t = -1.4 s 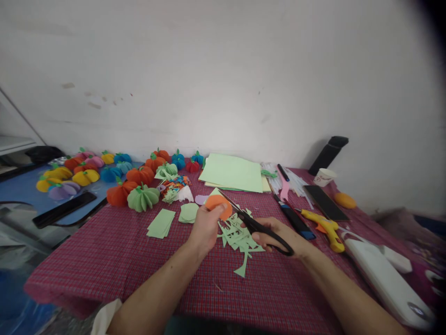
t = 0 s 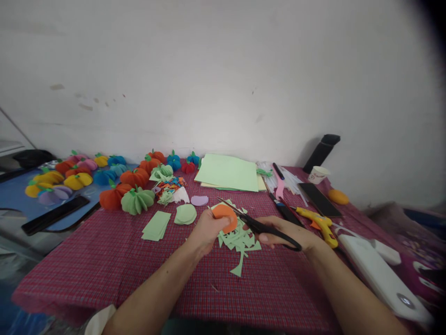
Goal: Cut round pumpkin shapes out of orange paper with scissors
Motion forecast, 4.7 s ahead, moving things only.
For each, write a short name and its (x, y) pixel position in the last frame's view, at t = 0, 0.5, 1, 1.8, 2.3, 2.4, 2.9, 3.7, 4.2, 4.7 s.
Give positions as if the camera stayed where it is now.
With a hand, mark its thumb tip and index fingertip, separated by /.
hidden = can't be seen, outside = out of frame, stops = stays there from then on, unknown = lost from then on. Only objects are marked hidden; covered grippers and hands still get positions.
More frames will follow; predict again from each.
black-handled scissors: (256, 225) (256, 224) (259, 225) (262, 220) (254, 213) (253, 214) (257, 210) (256, 212) (242, 224) (241, 224)
orange template with green paper backing: (224, 218) (225, 218) (226, 220) (226, 222) (235, 230) (236, 231) (240, 226) (231, 220) (218, 210) (218, 211)
left hand: (232, 220)/(233, 219) (233, 221)/(234, 220) (232, 223)/(235, 220) (235, 225)/(236, 223) (243, 235)/(243, 235) (244, 236)/(245, 237) (248, 230)/(248, 225) (233, 213)/(232, 212) (220, 203)/(218, 203) (220, 204)/(219, 203)
right hand: (260, 239)/(246, 230) (260, 238)/(246, 230) (262, 239)/(249, 233) (264, 235)/(260, 234) (243, 230)/(246, 211) (243, 232)/(245, 212) (246, 228)/(250, 210) (248, 224)/(244, 212) (240, 239)/(235, 230) (240, 238)/(235, 232)

